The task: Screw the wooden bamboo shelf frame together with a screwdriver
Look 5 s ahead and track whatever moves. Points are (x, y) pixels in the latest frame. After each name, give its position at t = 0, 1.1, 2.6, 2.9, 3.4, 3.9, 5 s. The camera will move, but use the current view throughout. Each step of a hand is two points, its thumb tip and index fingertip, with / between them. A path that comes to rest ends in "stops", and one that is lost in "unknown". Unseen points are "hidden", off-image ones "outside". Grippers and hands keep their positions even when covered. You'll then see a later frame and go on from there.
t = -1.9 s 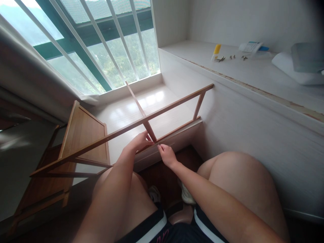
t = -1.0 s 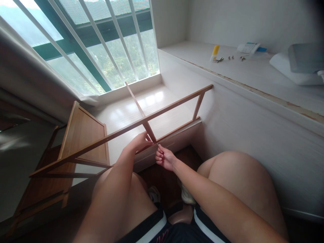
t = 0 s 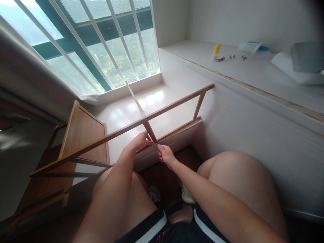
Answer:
left hand: (153, 144)/(153, 139) (154, 144)/(153, 140) (153, 148)/(150, 146) stops

